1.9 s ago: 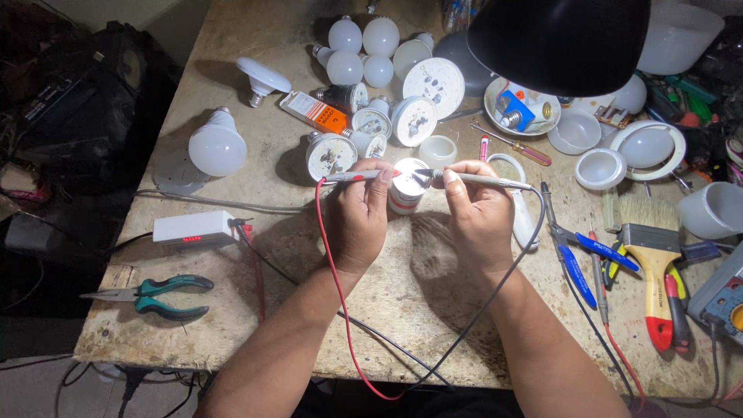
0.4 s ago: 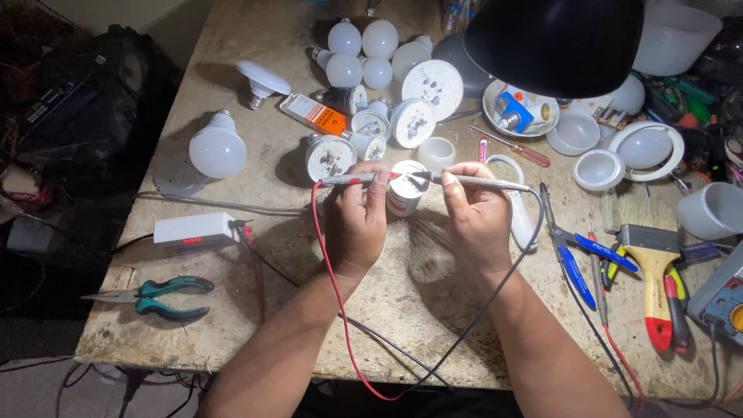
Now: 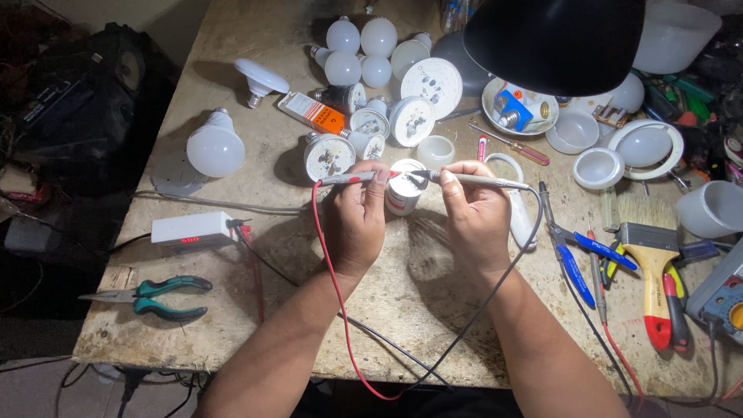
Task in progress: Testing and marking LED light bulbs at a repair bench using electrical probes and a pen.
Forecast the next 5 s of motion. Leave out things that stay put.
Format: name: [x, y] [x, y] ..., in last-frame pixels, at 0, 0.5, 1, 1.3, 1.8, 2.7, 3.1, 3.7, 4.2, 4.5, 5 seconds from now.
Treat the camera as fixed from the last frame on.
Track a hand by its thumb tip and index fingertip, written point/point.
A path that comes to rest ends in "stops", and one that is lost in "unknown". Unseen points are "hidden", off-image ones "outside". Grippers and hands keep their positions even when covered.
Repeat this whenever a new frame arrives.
small LED bulb without dome: [407, 179] [407, 179] [407, 179] [407, 179] [402, 181] [277, 140] [292, 168] [286, 169] hidden hidden hidden
test probe with red lead: [355, 178] [355, 177] [356, 180] [395, 207] [477, 162] [457, 185] [467, 180] stops
test probe with black lead: [474, 179] [475, 178] [494, 174] [440, 182] [497, 180] [468, 181] [469, 185] [471, 191] stops
small white diffuser dome: [599, 168] [599, 168] [599, 168] [599, 168] [599, 168] [599, 168] [599, 168] [599, 174] [598, 178] [590, 177] [633, 134]
left hand: [384, 171]/[386, 170] [385, 169]/[387, 170] [381, 168]/[385, 165] [404, 185]/[403, 177] [429, 196]/[384, 131] [295, 154]/[256, 114] [298, 185]/[280, 145] [308, 165]/[273, 127] [326, 165]/[300, 137] [327, 166]/[303, 138] [330, 161]/[309, 138]
right hand: [447, 175]/[447, 170] [448, 174]/[446, 170] [459, 160]/[460, 154] [413, 215]/[416, 188] [478, 166]/[480, 161] [470, 197]/[454, 189] [464, 174]/[466, 163] [563, 141]/[566, 135] [595, 178]/[618, 155] [614, 155]/[621, 151] [609, 154]/[645, 125]

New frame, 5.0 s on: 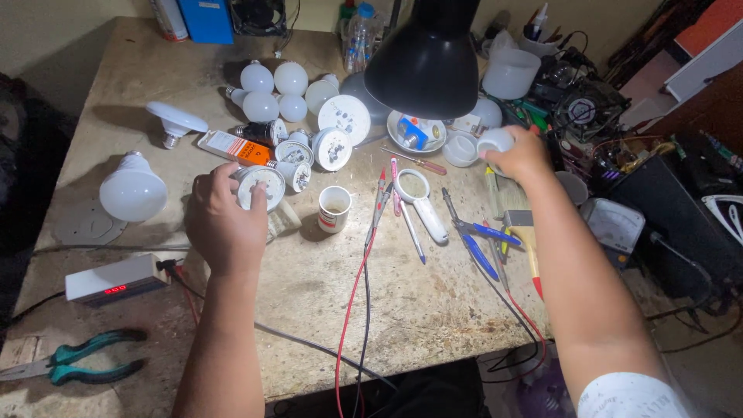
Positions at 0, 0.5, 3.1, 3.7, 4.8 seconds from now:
white LED bulb with dome: hidden hidden outside [688, 399] outside
left hand: [257, 188]/[234, 168] [260, 184]/[244, 171] [611, 362]/[598, 323] [563, 395]/[591, 343] outside/[402, 400]
right hand: [483, 159]/[502, 136] [489, 340]/[485, 329] outside outside/[664, 387] outside/[433, 382]

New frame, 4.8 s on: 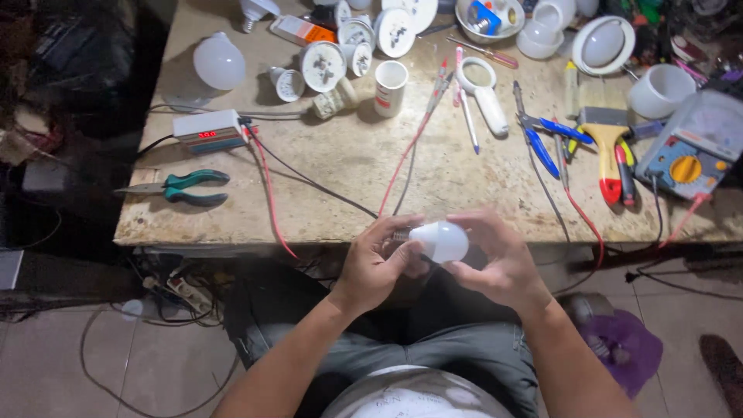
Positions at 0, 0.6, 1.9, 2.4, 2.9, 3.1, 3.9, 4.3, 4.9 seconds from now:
white LED bulb with dome: [437, 242] [412, 136] [398, 101] [409, 98] [409, 103] [410, 101] [410, 100] [418, 106] [416, 104]
beige corded lamp socket: [334, 100] [343, 96] [364, 94] [373, 94] [373, 94] [373, 93] [375, 94] [379, 99] [380, 100]
left hand: [419, 241]/[421, 218] [344, 130]/[334, 103] [348, 106]/[364, 86] [357, 109]/[371, 88] [358, 110]/[373, 88] [357, 109]/[372, 86] [358, 109]/[374, 87] [363, 113]/[377, 93] [363, 110]/[377, 93]
right hand: [446, 266]/[453, 216] [423, 131]/[418, 106] [402, 127]/[407, 82] [409, 121]/[418, 72] [410, 122]/[417, 86] [410, 120]/[423, 75] [417, 102]/[419, 74] [423, 115]/[430, 69] [417, 106]/[414, 92]

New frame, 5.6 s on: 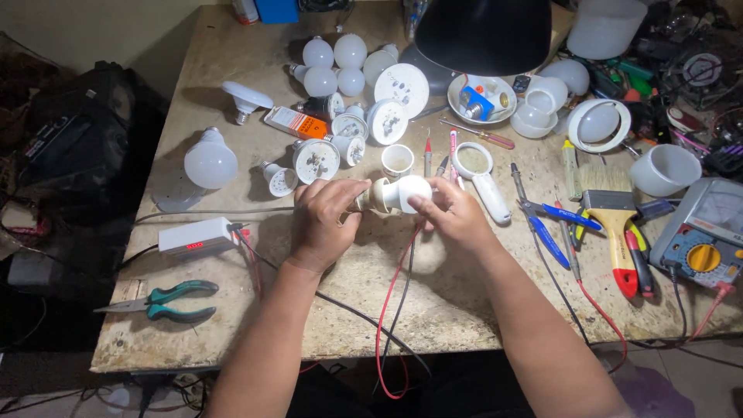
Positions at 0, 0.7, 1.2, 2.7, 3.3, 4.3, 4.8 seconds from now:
white LED bulb with dome: [407, 194] [409, 199] [407, 203] [403, 198] [376, 160] outside [330, 351]
beige corded lamp socket: [373, 197] [372, 203] [369, 206] [318, 188] stops
white pen with blue cap: hidden hidden hidden [463, 196] [446, 184] hidden hidden
left hand: [358, 213]/[370, 187] [360, 222]/[370, 190] [362, 226]/[364, 193] [398, 222]/[397, 180] [398, 180]/[361, 145] outside/[225, 412] [340, 350]/[308, 326]
right hand: [410, 204]/[408, 190] [408, 215]/[413, 182] [406, 222]/[410, 185] [471, 213]/[470, 201] [441, 232]/[427, 224] unknown

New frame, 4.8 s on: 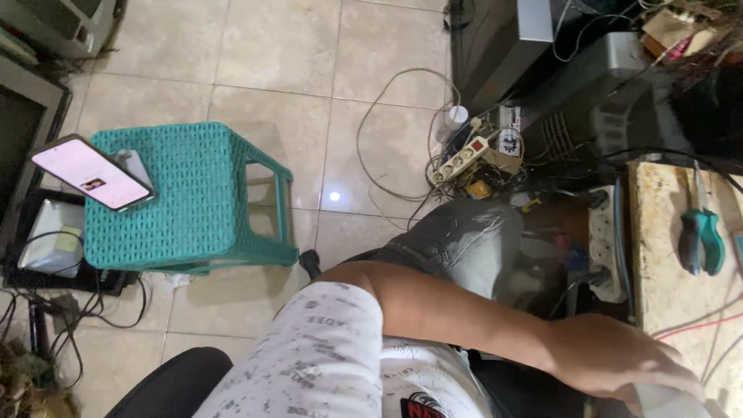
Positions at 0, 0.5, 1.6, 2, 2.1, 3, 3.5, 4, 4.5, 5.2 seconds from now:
white LED bulb with dome: [662, 403] hidden outside outside outside outside stops
left hand: [641, 403]/[706, 392] outside outside outside outside outside outside outside outside outside

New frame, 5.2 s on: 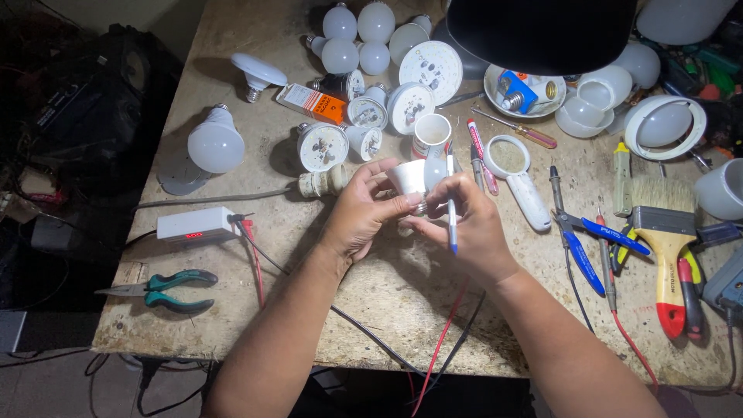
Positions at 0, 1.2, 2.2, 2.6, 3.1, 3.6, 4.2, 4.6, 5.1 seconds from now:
small LED bulb without dome: [409, 182] [422, 181] [422, 178] [427, 182] [426, 183] [403, 192] [394, 173] [416, 190] [414, 191]
white LED bulb with dome: [435, 170] [463, 172] [466, 177] [470, 174] [468, 176] [472, 176] [457, 180] stops
white pen with blue cap: [450, 202] [510, 171] [501, 177] [497, 180] [496, 181] [498, 181] [490, 157] [504, 144] [497, 150]
left hand: [419, 196]/[394, 162] [425, 203]/[399, 166] [433, 202]/[406, 161] [439, 207]/[413, 163] [438, 209]/[413, 163] [401, 207]/[424, 166] [402, 191]/[392, 142] [436, 214]/[415, 166] [430, 216]/[410, 169]
right hand: [406, 225]/[435, 200] [469, 158]/[491, 153] [484, 155]/[461, 145] [498, 143]/[461, 138] [495, 145]/[460, 138] [496, 145]/[460, 138] [458, 173]/[467, 138] [463, 166]/[475, 139] [448, 182]/[471, 135]

